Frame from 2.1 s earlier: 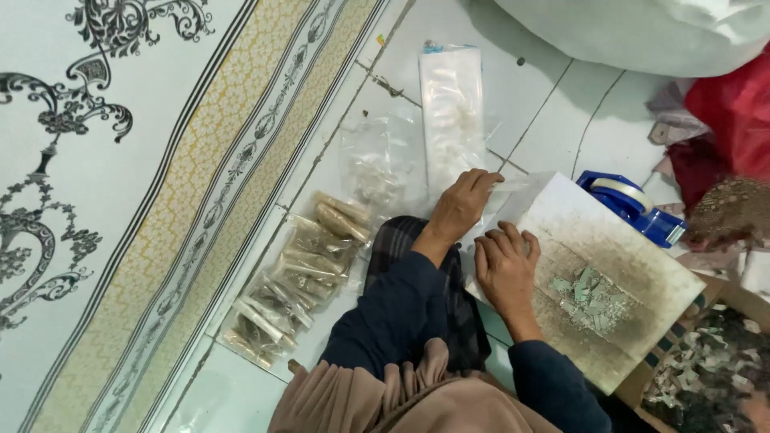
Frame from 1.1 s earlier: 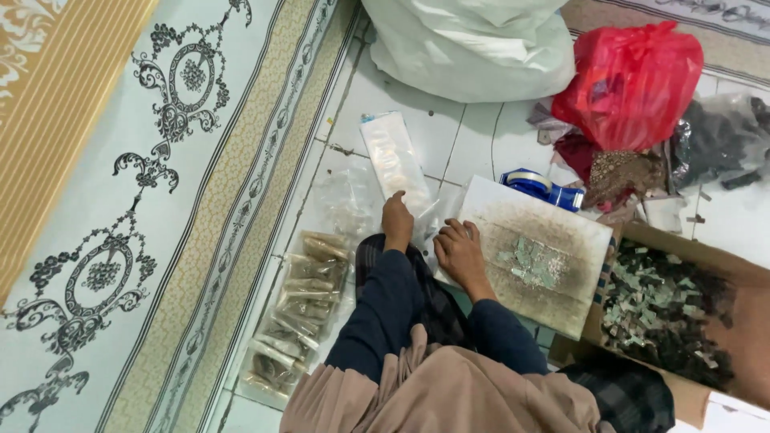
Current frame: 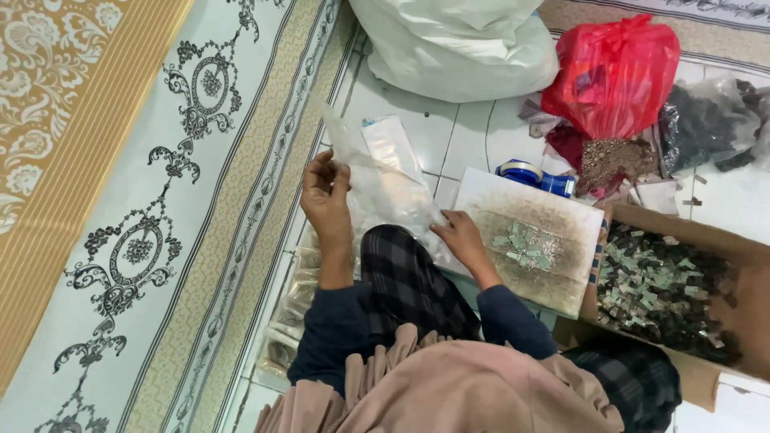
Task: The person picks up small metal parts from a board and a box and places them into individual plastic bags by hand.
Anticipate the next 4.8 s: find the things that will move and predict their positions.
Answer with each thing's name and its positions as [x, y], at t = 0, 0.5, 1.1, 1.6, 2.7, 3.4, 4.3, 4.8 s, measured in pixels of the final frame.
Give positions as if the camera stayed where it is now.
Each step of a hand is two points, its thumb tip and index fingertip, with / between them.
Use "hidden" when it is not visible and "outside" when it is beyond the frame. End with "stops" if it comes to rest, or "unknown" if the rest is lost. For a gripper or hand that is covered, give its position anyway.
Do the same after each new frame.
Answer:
clear plastic bag: [385, 190] [423, 219] [442, 243] [467, 256] [531, 238] [508, 234] [513, 245] [528, 241]
left hand: [347, 167]/[330, 154] [397, 192]/[384, 180] [439, 229]/[421, 211] [454, 256]/[456, 240] [509, 218]/[521, 200] [495, 212]/[506, 197] [498, 225]/[510, 210] [518, 219]/[530, 203]
right hand: [429, 224]/[441, 213] [460, 226]/[453, 220] [462, 254]/[463, 257] [481, 259]/[485, 261] [559, 239]/[562, 234] [500, 231]/[514, 221] [517, 233]/[522, 239] [534, 235]/[541, 229]

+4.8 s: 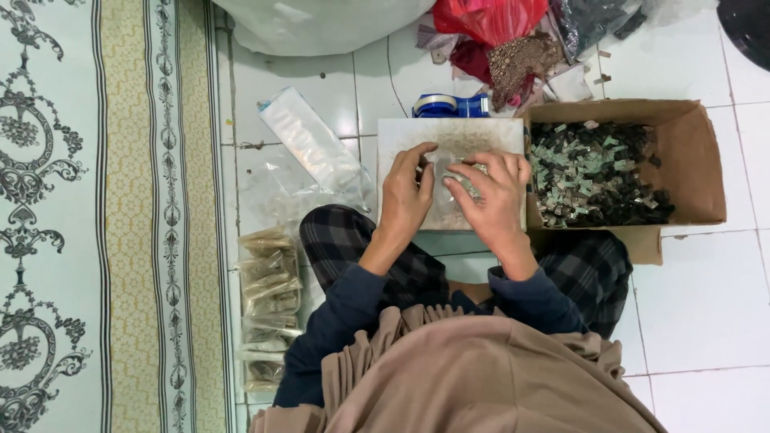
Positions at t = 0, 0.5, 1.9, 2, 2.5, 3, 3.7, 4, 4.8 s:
clear plastic bag: [444, 183] [438, 177] [445, 183] [446, 183] [451, 177] [454, 179] [452, 172] [439, 178] [463, 178]
left hand: [428, 165]/[433, 144] [412, 159]/[420, 137] [427, 170]/[434, 149] [430, 170]/[437, 150] [433, 161]/[441, 139] [435, 165]/[442, 144] [428, 155]/[435, 132] [417, 161]/[425, 139] [439, 162]/[446, 143]
right hand: [446, 176]/[451, 167] [459, 177]/[463, 159] [464, 187]/[464, 182] [463, 189]/[464, 184] [464, 189]/[467, 184] [480, 170]/[481, 167] [489, 158]/[480, 148] [452, 180]/[454, 171] [487, 163]/[486, 161]

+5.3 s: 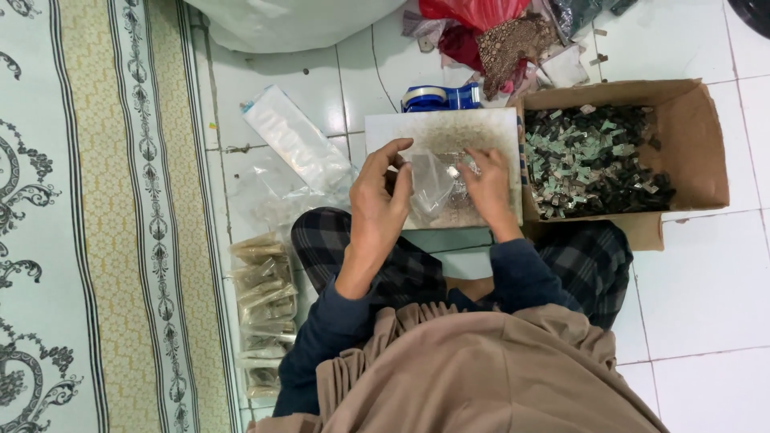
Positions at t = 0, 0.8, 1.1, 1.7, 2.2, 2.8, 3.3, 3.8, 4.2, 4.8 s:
clear plastic bag: [428, 183] [453, 179] [456, 179] [435, 183] [458, 175] [420, 179] [448, 172] [447, 171] [432, 174] [459, 169]
left hand: [400, 167]/[406, 142] [430, 164]/[435, 142] [432, 162]/[439, 140] [414, 166]/[421, 143] [438, 162]/[444, 141] [391, 161]/[397, 133] [427, 158]/[434, 136] [424, 148]/[431, 125] [409, 156]/[416, 131] [437, 153]/[443, 131]
right hand: [458, 163]/[466, 148] [484, 153]/[481, 150] [483, 152]/[477, 138] [465, 182]/[465, 178] [488, 151]/[489, 139] [447, 192]/[457, 175] [485, 161]/[483, 158] [489, 145]/[487, 133] [469, 190]/[465, 180] [503, 155]/[503, 138]

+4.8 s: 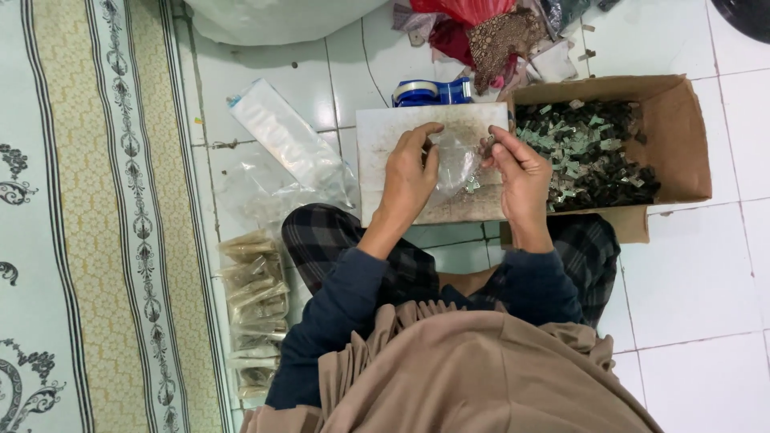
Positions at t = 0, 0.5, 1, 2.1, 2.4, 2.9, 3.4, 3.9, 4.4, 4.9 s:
clear plastic bag: [455, 162] [427, 170] [432, 175] [449, 170] [457, 163] [434, 165] [446, 168] [458, 168] [454, 165] [433, 164]
bunch of small metal parts: [472, 182] hidden hidden hidden [462, 149] hidden hidden hidden hidden hidden
left hand: [432, 147]/[439, 124] [400, 154]/[406, 128] [411, 156]/[416, 135] [426, 152]/[433, 127] [435, 145]/[442, 121] [410, 147]/[418, 120] [426, 151]/[433, 126] [434, 155]/[442, 133] [425, 145]/[432, 120] [411, 143]/[418, 119]
right hand: [497, 148]/[498, 131] [452, 156]/[455, 135] [440, 172]/[445, 171] [481, 157]/[476, 142] [477, 148]/[477, 129] [452, 169]/[450, 155] [466, 190]/[462, 185] [482, 170]/[482, 158] [492, 138]/[489, 126] [456, 188]/[453, 182]

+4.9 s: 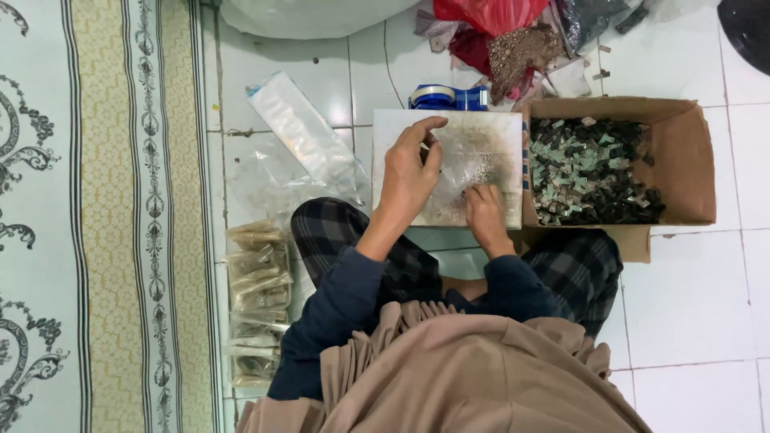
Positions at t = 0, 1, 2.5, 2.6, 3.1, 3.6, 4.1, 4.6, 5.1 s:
clear plastic bag: [454, 165] [443, 157] [457, 165] [457, 164] [453, 133] [420, 184] [428, 195] [422, 174] [426, 147]
bunch of small metal parts: hidden hidden [410, 201] [407, 201] [402, 178] [407, 154] [420, 166] [412, 166] [412, 131]
left hand: [434, 143]/[443, 119] [388, 147]/[385, 127] [428, 206]/[416, 188] [424, 204]/[415, 188] [404, 184]/[403, 166] [379, 189]/[382, 174] [417, 202]/[426, 185] [375, 183]/[384, 169] [365, 194]/[374, 183]
right hand: [467, 193]/[465, 188] [441, 159]/[440, 149] [476, 133]/[476, 138] [472, 137]/[474, 141] [468, 120]/[465, 116] [437, 211]/[433, 204] [432, 237]/[427, 223] [441, 160]/[435, 159] [438, 153]/[432, 147]

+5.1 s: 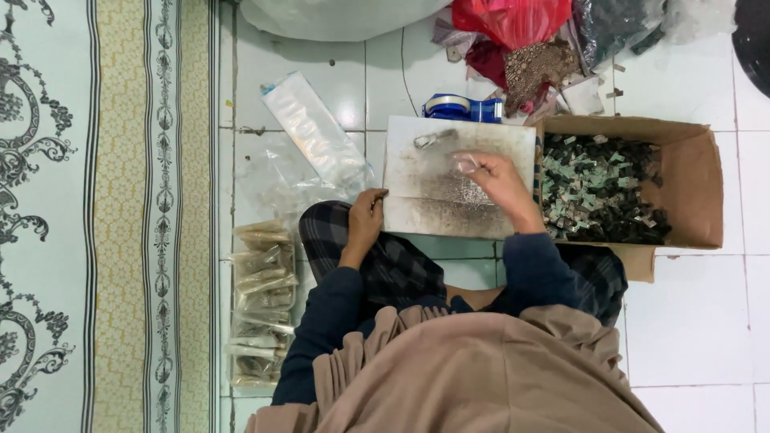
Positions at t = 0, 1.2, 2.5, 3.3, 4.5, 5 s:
clear plastic bag: [445, 156] [442, 181] [444, 176] [445, 175] stops
bunch of small metal parts: [432, 140] [438, 161] [440, 166] [442, 168] [441, 162] [441, 168]
left hand: [376, 198]/[386, 188] [420, 203]/[431, 200] [435, 199]/[435, 189] [430, 177]/[430, 181] [436, 182]/[435, 170] [439, 184]/[436, 178]
right hand: [457, 163]/[451, 157] [452, 198]/[460, 197] [458, 192]/[461, 195] [457, 185]/[460, 184] [451, 186]/[456, 175] [455, 179]/[458, 181]

